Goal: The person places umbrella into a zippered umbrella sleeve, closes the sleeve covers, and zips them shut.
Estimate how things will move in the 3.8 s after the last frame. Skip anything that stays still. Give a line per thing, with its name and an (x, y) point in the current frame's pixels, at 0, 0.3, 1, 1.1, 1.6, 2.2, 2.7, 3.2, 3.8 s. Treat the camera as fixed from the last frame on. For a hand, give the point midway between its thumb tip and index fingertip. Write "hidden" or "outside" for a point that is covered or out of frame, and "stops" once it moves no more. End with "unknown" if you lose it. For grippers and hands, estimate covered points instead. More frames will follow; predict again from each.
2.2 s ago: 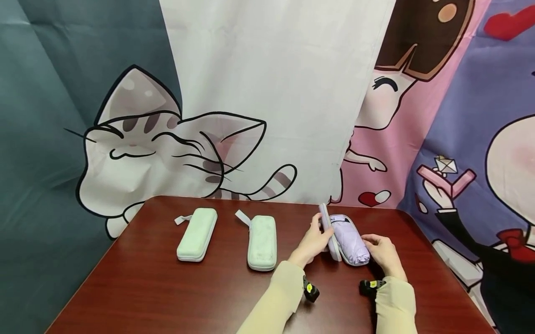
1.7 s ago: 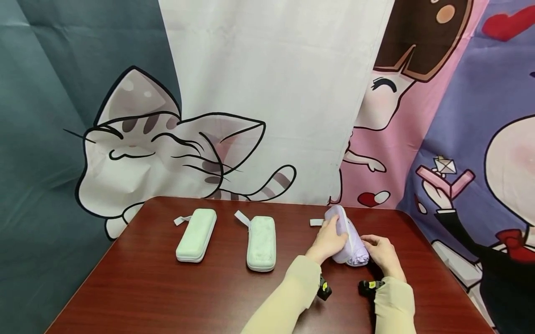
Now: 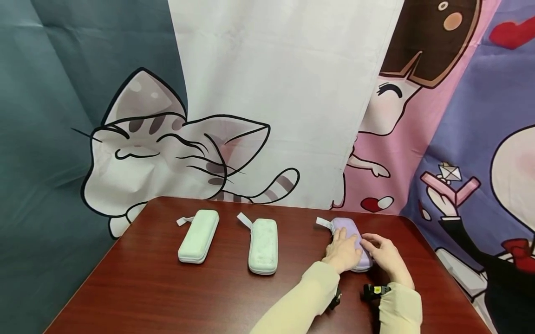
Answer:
purple zippered umbrella case: (351, 244) (351, 243) (351, 243) (351, 244) (349, 245) (347, 245) (345, 246) (343, 247) (341, 249)
left hand: (361, 244) (351, 239) (331, 241) (332, 241) (332, 242) (328, 251) (324, 253) (319, 256) (317, 260)
right hand: (363, 241) (361, 242) (358, 242) (360, 245) (354, 255) (349, 258) (345, 259) (342, 260) (339, 260)

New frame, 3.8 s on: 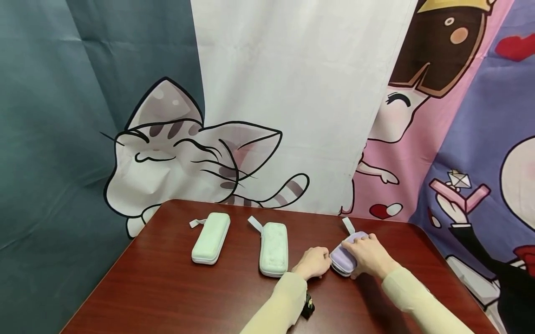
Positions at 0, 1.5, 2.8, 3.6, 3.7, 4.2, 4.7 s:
purple zippered umbrella case: (351, 253) (351, 255) (352, 254) (352, 262) (353, 262) stops

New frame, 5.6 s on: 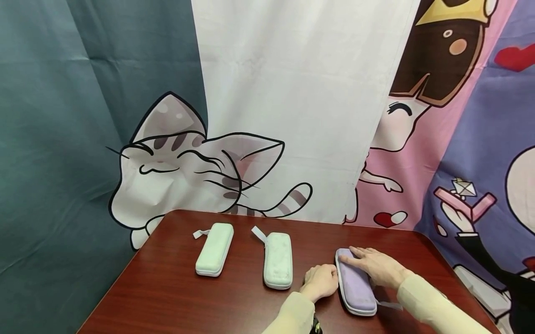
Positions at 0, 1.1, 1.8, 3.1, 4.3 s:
left hand: (335, 280) (331, 283) (329, 286) (323, 284) (320, 284)

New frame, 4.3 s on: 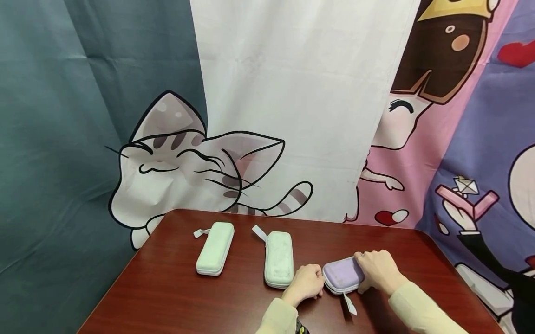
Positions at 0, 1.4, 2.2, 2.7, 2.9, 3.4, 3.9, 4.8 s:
left hand: (321, 283) (321, 274) (321, 263) (324, 258) (324, 257) (327, 255) stops
right hand: (361, 280) (354, 275) (352, 275) (352, 276) (353, 276) (352, 274) (350, 272) (349, 269)

